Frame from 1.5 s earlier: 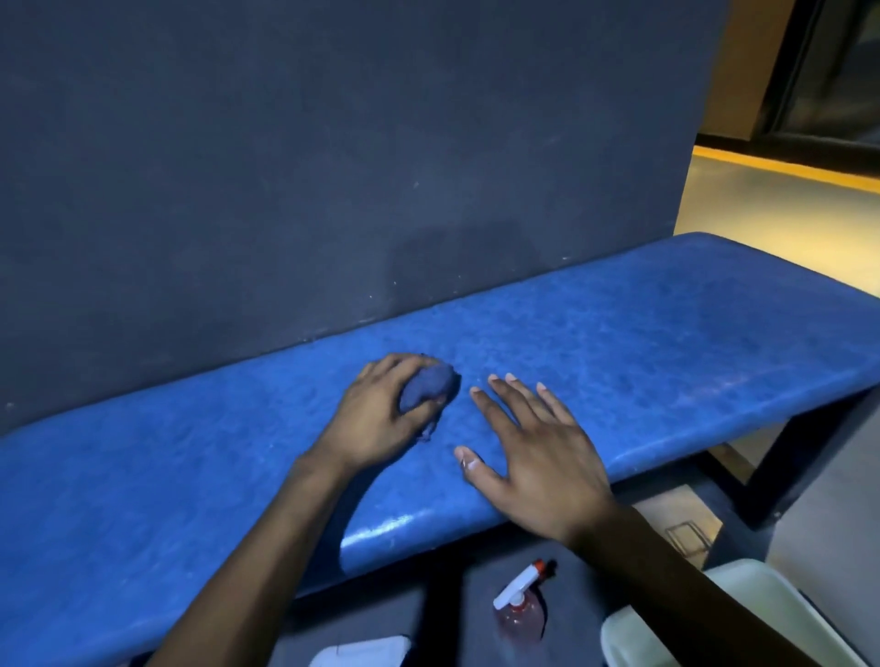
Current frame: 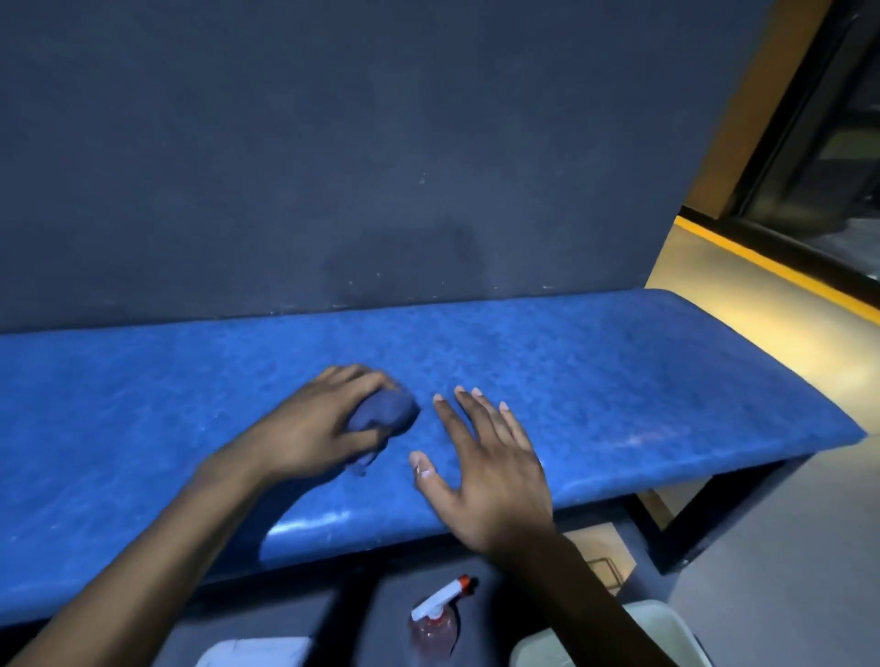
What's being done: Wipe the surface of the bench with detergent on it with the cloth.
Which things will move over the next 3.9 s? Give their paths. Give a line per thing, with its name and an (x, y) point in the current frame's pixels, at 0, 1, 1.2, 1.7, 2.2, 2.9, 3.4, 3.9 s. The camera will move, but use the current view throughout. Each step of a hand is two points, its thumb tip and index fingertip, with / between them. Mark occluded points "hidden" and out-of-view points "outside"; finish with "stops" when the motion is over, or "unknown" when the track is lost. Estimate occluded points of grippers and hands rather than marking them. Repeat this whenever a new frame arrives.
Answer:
blue-purple cloth: (382, 413) (542, 313) (607, 333) (582, 338) (569, 334) (569, 396) (579, 388) (552, 363)
left hand: (382, 436)/(396, 399) (546, 322)/(555, 307) (607, 345)/(616, 324) (590, 348)/(593, 331) (569, 343)/(566, 323) (568, 409)/(582, 383) (579, 399)/(592, 378) (557, 381)/(563, 360)
right hand: (419, 456)/(444, 398) (618, 387)/(655, 364) (617, 389)/(658, 362) (618, 396)/(650, 364) stops

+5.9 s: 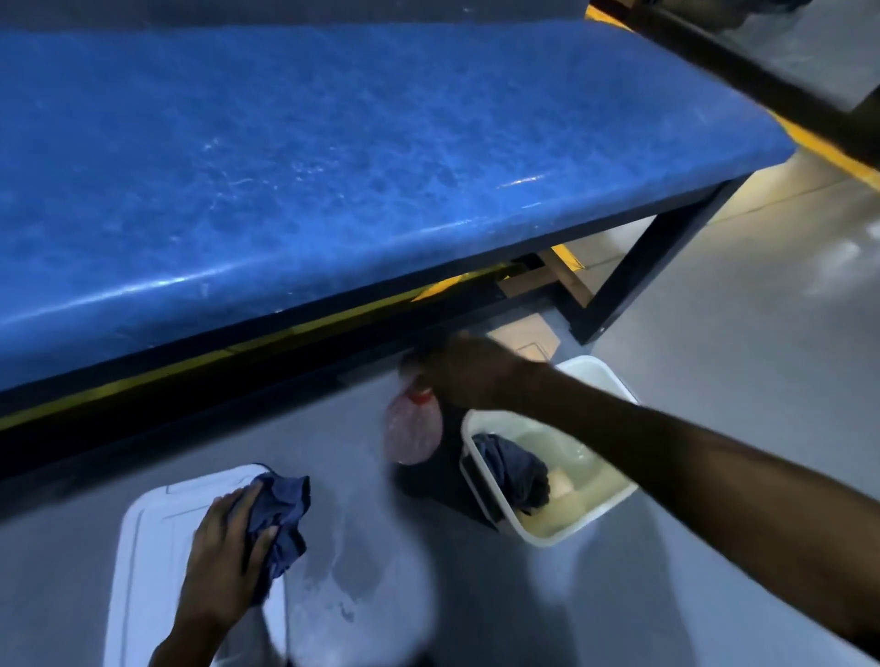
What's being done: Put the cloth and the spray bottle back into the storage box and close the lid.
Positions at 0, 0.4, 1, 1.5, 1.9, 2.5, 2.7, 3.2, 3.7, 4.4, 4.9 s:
blue-purple cloth: (278, 520) (280, 519) (281, 514) (470, 402) (561, 448) (498, 437) (498, 437) (498, 437) hidden hidden hidden
pink spray bottle with red and white trigger: hidden (557, 440) (548, 491) (548, 491) (548, 491) (548, 491) (548, 491) (548, 491) (548, 491) hidden hidden
white plastic box lid with grey handle: (186, 578) (186, 578) (186, 578) (186, 578) (186, 578) (186, 578) (186, 578) (215, 580) (486, 404) (565, 439) (564, 440)
left hand: (273, 519)/(255, 490) (267, 534)/(267, 503) (265, 571)/(259, 504) (448, 427)/(464, 379) (561, 448)/(561, 414) (170, 560)/(145, 549) outside outside (377, 431)/(363, 418) (481, 425)/(468, 410) (479, 422)/(459, 408)

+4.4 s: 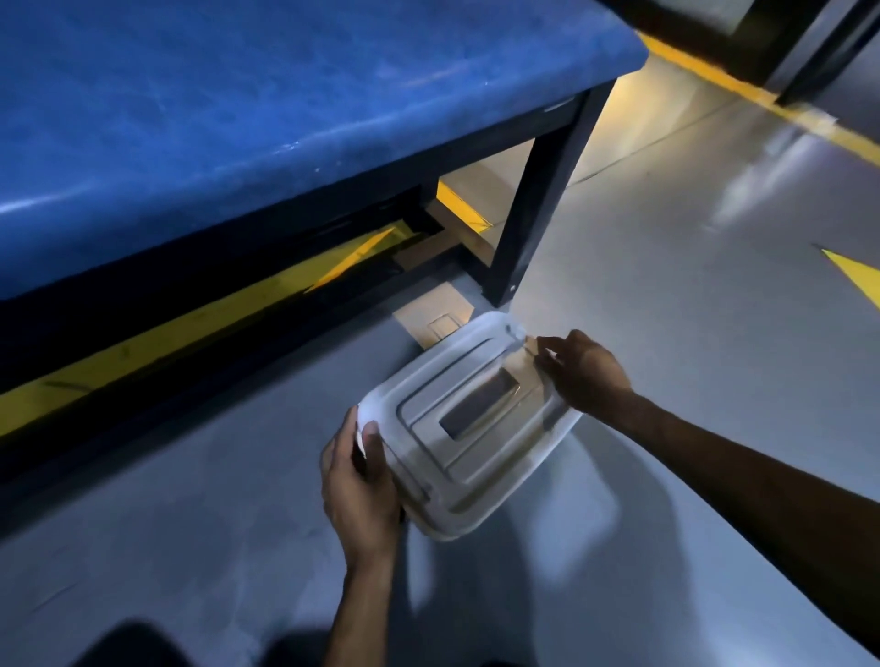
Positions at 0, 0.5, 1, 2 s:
left hand: (365, 422)/(356, 406) (367, 418)/(349, 405) (363, 428)/(354, 410) (387, 465)/(382, 467)
right hand: (540, 352)/(538, 348) (539, 354)/(537, 349) (529, 357)/(530, 331) (538, 348)/(548, 361)

